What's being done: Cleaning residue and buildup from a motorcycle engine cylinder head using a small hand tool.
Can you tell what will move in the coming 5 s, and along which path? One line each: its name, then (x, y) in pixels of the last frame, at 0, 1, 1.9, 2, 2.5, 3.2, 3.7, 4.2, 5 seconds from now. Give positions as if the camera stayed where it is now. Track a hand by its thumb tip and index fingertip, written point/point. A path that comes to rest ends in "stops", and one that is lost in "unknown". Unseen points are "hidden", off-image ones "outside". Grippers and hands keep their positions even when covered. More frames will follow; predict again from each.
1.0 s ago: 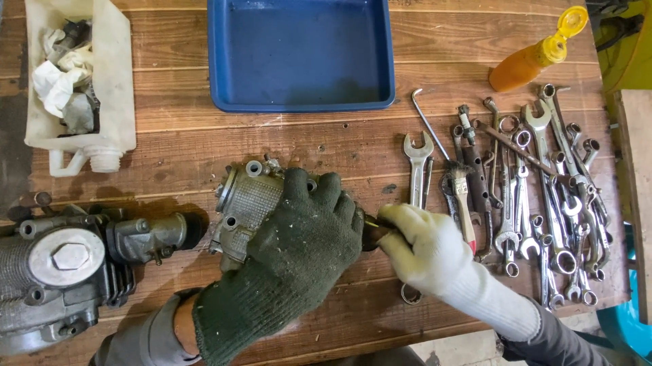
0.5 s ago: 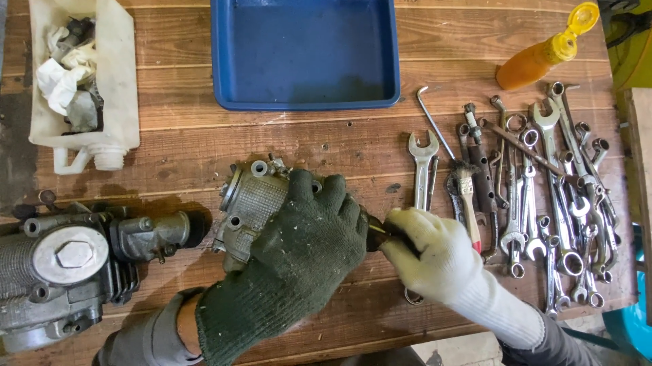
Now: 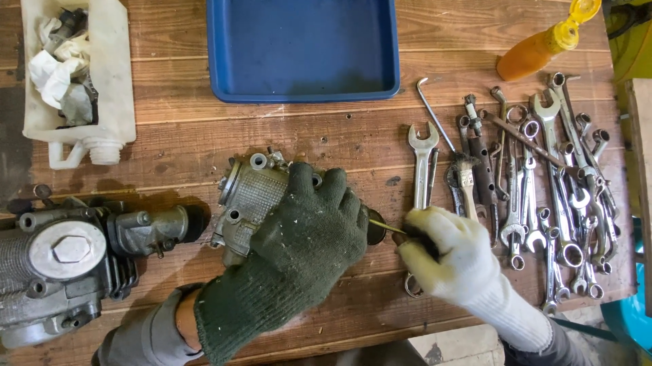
long thin metal bolt: (388, 228) (341, 91) (296, 75) (289, 72) (262, 63) stops
small silver wrench: hidden hidden (398, 278) (398, 280) (402, 285) (370, 278) (369, 282) (363, 277) (364, 262)
left hand: (297, 227)/(306, 194) (310, 219)/(327, 222) (329, 226)/(333, 230) (333, 225)/(334, 230) (340, 227)/(336, 230) (341, 218)/(334, 224) (321, 227)/(326, 222) (336, 219)/(333, 222) (342, 220)/(337, 226)
right hand: (410, 236)/(406, 227) (383, 95)/(378, 65) (416, 288)/(412, 276) (422, 288)/(419, 285) (416, 314)/(409, 288) (377, 303)/(375, 293) (376, 297)/(366, 298) (365, 286)/(358, 288) (364, 288)/(355, 270)

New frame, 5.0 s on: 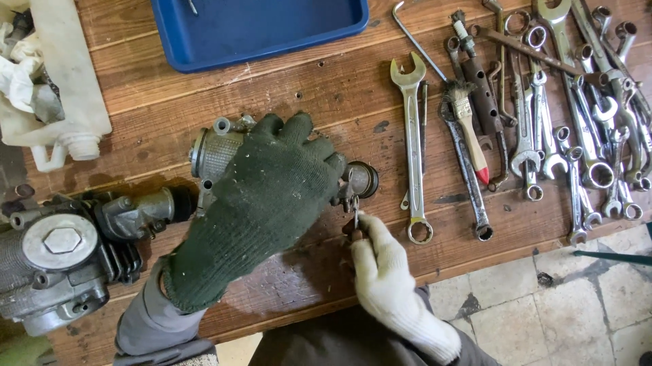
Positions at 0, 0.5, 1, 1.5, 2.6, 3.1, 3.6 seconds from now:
left hand: (318, 172)/(313, 179) (322, 262)/(352, 165) (304, 241)/(320, 160) (295, 238)/(315, 151) (289, 255)/(312, 172) (289, 249)/(313, 177) (288, 252)/(315, 181)
right hand: (359, 241)/(349, 224) (361, 241)/(365, 210) (364, 234)/(358, 207) (363, 239)/(363, 208) (376, 238)/(359, 217) (363, 226)/(360, 215) (364, 228)/(361, 219)

